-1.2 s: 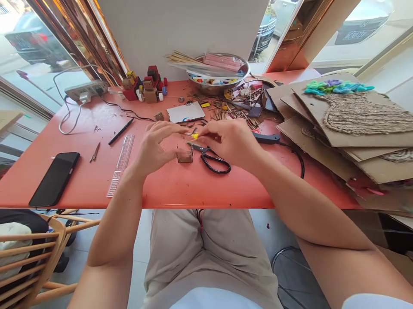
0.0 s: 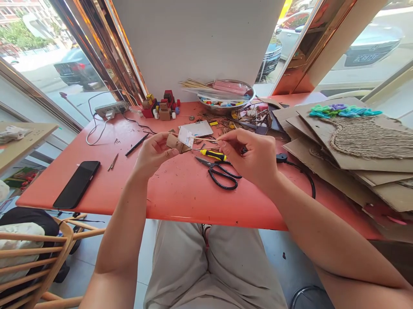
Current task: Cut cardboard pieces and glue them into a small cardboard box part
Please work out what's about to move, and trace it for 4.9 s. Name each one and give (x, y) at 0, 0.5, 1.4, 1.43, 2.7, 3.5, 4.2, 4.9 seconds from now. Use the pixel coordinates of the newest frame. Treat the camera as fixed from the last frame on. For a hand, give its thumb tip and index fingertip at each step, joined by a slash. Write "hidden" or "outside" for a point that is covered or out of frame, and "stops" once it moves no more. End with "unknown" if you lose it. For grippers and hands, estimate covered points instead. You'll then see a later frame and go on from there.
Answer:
small folded cardboard box part: (180, 142) (189, 149) (195, 151) (195, 151) (194, 150) (190, 156) (186, 158) (185, 158)
thin wooden stick: (206, 140) (206, 146) (200, 150) (200, 150) (200, 150) (200, 151) (199, 151) (204, 151)
left hand: (183, 150)/(176, 145) (192, 157)/(183, 143) (195, 157)/(189, 147) (195, 157)/(189, 147) (195, 157)/(189, 147) (187, 162)/(183, 155) (183, 163)/(176, 158) (171, 138)/(164, 143)
right hand: (217, 142)/(211, 148) (214, 144)/(203, 148) (203, 150)/(204, 155) (203, 150)/(204, 155) (203, 152)/(202, 154) (205, 154)/(203, 151) (204, 156)/(202, 156) (201, 154)/(218, 163)

